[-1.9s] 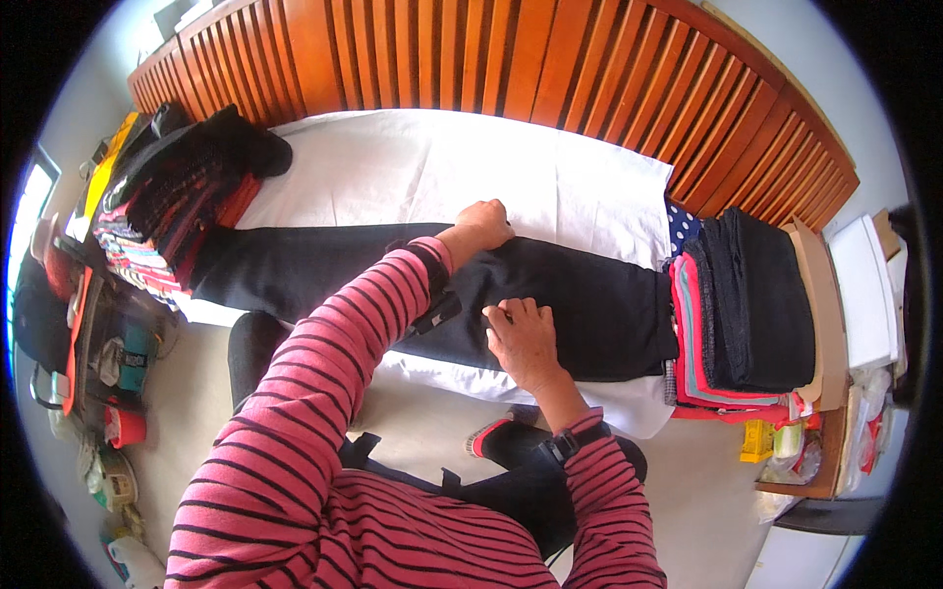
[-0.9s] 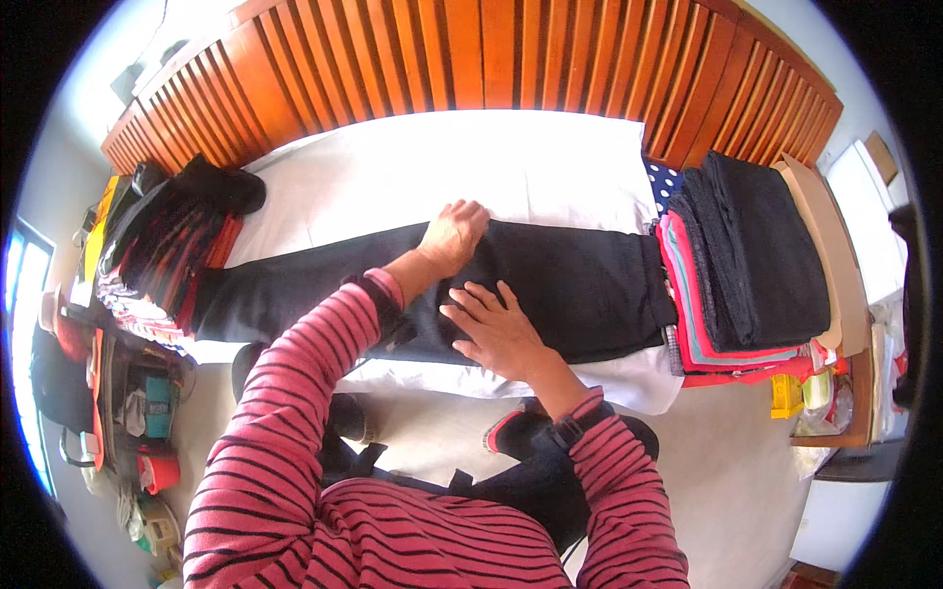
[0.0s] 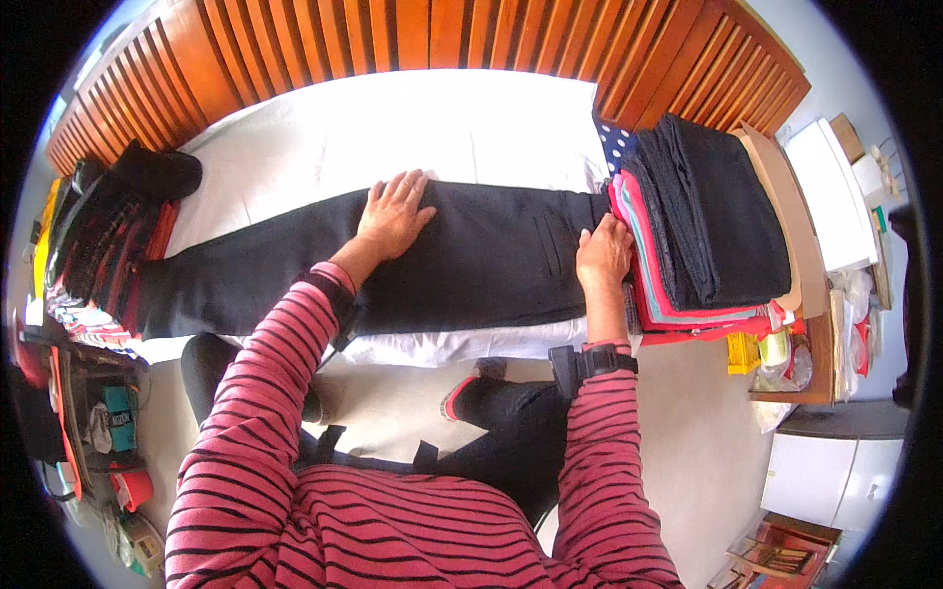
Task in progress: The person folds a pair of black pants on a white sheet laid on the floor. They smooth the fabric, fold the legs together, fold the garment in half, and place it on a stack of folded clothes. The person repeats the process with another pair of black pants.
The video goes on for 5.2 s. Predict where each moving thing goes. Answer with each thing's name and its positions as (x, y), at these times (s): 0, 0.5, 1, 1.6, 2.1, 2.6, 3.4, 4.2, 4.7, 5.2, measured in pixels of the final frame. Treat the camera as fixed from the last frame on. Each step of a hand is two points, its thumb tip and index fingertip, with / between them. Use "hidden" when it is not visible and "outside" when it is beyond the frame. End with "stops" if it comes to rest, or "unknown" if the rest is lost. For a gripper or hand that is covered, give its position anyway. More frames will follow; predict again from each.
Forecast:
black pants: (395, 265) (387, 265) (386, 265) (395, 262) (365, 260) (365, 260) (348, 249) (339, 255) (344, 251) (335, 254)
left hand: (430, 210)/(420, 176) (431, 210)/(421, 176) (431, 210)/(421, 176) (455, 212)/(445, 178) (474, 223)/(465, 190) (407, 250)/(389, 212) (175, 282)/(169, 275) (178, 278)/(172, 270) (188, 273)/(182, 271) (175, 253)/(170, 259)
right hand: (586, 232)/(610, 216) (583, 226)/(613, 249) (576, 237)/(604, 236) (616, 233)/(633, 224) (520, 220)/(519, 187) (442, 231)/(448, 194) (448, 231)/(453, 197) stops

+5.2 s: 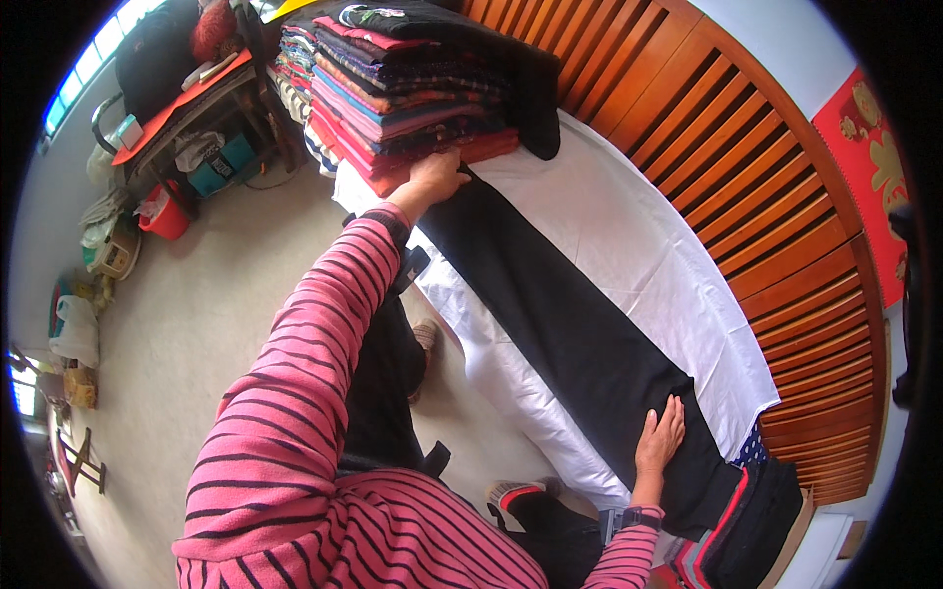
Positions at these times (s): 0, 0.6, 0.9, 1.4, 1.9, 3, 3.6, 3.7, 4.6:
left hand: (470, 170)/(456, 163) (442, 188)/(421, 180) (427, 206)/(411, 195) (464, 145)/(454, 148) (422, 183)/(422, 179) (512, 274)/(525, 230) (533, 332)/(570, 299) (525, 334)/(570, 289) (471, 265)/(501, 212)

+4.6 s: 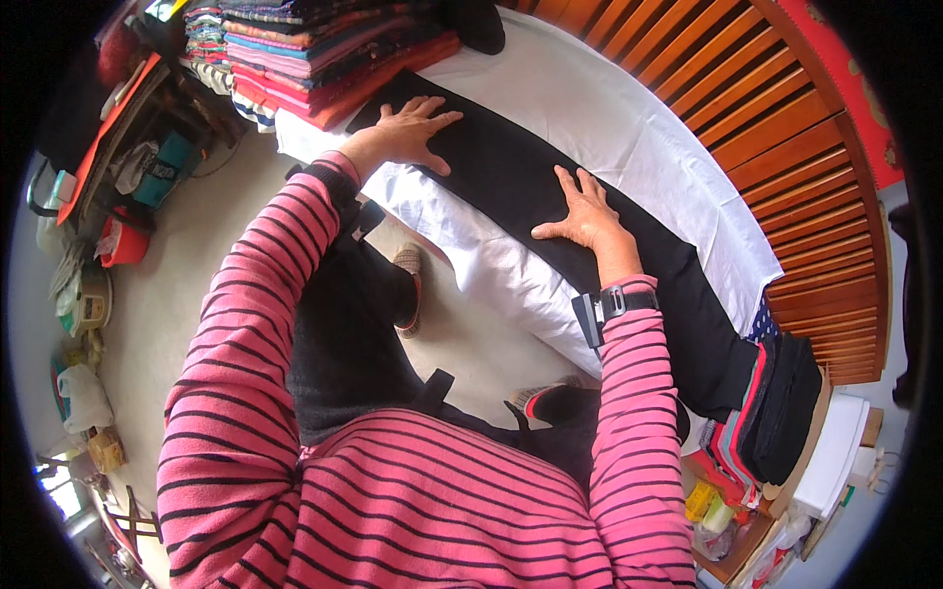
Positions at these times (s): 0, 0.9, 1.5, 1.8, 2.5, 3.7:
left hand: (439, 174)/(457, 115) (379, 128)/(361, 121) (376, 115)/(356, 108) (368, 112)/(353, 112) (392, 119)/(387, 96) (382, 106)/(366, 92)
right hand: (537, 238)/(561, 169) (496, 208)/(521, 151) (471, 195)/(499, 137) (468, 192)/(499, 137) (669, 271)/(689, 256) (654, 262)/(679, 246)

